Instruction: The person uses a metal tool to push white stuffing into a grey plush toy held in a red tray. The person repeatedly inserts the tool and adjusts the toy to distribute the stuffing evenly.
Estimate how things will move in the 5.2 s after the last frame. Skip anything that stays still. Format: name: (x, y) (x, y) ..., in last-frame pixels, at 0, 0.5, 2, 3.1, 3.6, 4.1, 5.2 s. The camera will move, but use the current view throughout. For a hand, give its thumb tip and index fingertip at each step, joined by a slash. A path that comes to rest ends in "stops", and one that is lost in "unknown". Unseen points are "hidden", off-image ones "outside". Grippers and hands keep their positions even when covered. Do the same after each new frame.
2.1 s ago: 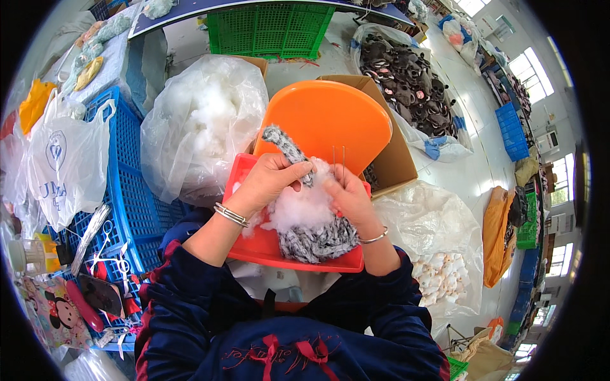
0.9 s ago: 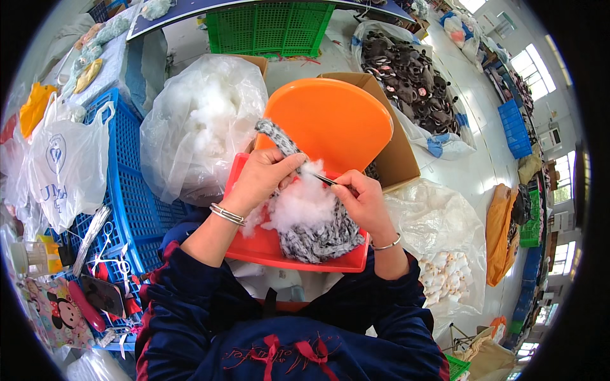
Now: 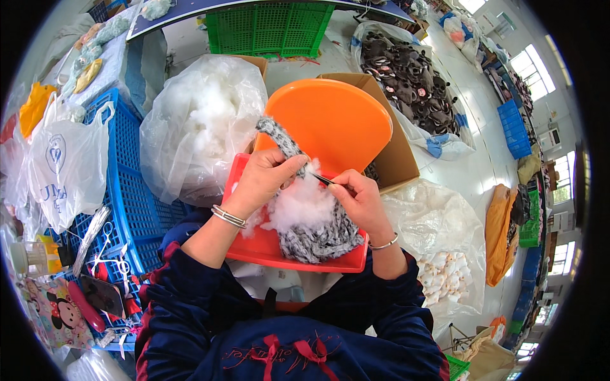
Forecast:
grey furry plush tube: (284, 142) (291, 150) (282, 141) (304, 164) (281, 144) (318, 187) (357, 168)
metal tweezers: (328, 182) (323, 182) (325, 176) (330, 181) (321, 178) (325, 164) (409, 140)
left hand: (303, 157)/(296, 175) (310, 168)/(303, 184) (301, 158)/(296, 175) (308, 161)/(304, 173) (294, 147)/(298, 160) (323, 197)/(319, 211) (312, 176)/(310, 174)
right hand: (332, 188)/(335, 187) (326, 187)/(327, 190) (333, 186)/(339, 185) (328, 186)/(333, 188) (331, 187)/(336, 191) (319, 183)/(318, 186) (383, 156)/(382, 160)

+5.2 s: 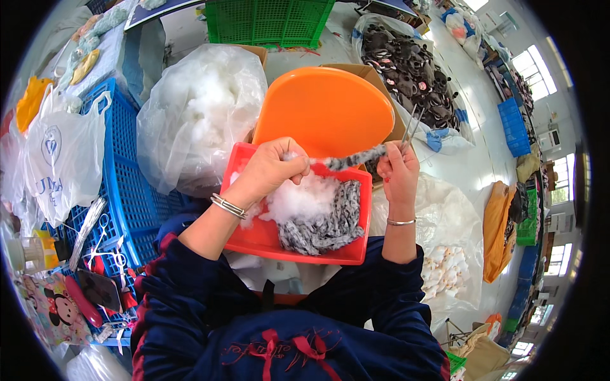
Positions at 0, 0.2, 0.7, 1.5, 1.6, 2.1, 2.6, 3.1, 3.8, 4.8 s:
grey furry plush tube: (356, 158) (350, 160) (425, 148) hidden hidden hidden hidden hidden hidden hidden
grey furry plush tube: hidden hidden hidden hidden hidden (324, 194) (310, 161) (306, 158) (330, 158) (295, 130)
metal tweezers: (410, 130) (394, 133) (467, 148) (336, 192) (328, 192) (342, 181) (333, 173) (338, 165) hidden (329, 154)
clump of white stuffing: (300, 199) (300, 199) (300, 199) (283, 174) (283, 171) (270, 196) stops
left hand: (311, 165)/(309, 163) (321, 173)/(321, 170) (308, 175)/(307, 177) (281, 202)/(274, 198) (280, 195)/(272, 192) (295, 204)/(292, 202) (320, 171)/(318, 180) (311, 159)/(311, 170) (311, 163)/(315, 171) (305, 154)/(310, 156)
right hand: (384, 146)/(382, 150) (377, 146)/(376, 150) (450, 148)/(447, 150) (348, 197)/(351, 193) (331, 207)/(339, 199) (346, 201)/(342, 194) (331, 195)/(330, 189) (336, 186)/(332, 182) (339, 168)/(335, 169) (338, 166)/(333, 167)

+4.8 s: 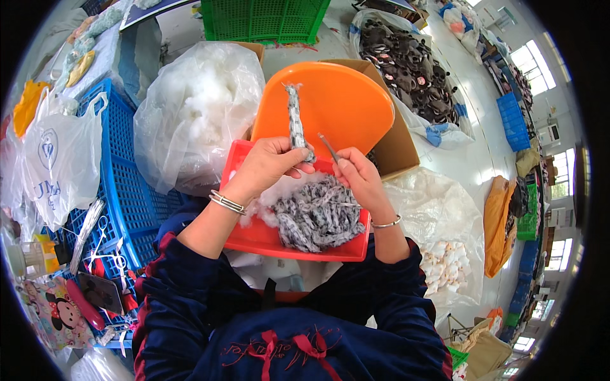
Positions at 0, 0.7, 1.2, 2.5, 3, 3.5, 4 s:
metal tweezers: (331, 150) (327, 163) (327, 163) (330, 167) stops
left hand: (306, 151)/(312, 153) (300, 143)/(308, 147) (301, 143)/(308, 149) (306, 154)/(312, 156) (306, 155)/(312, 156) (307, 155)/(305, 161) (304, 153)/(297, 163)
right hand: (340, 162)/(335, 163) (336, 172)/(338, 171) (338, 172)/(340, 171) (340, 175)/(344, 176) unknown

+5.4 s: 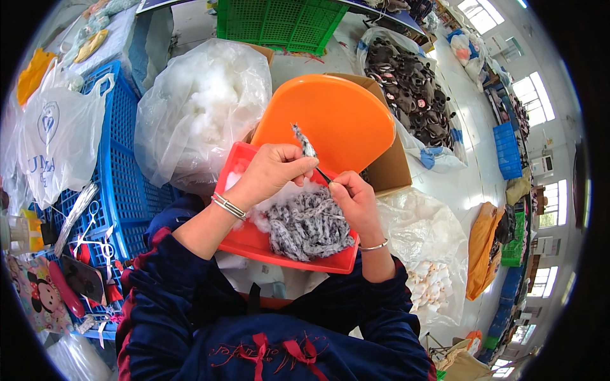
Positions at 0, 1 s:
left hand: (314, 161)/(306, 174) (307, 149)/(315, 162)

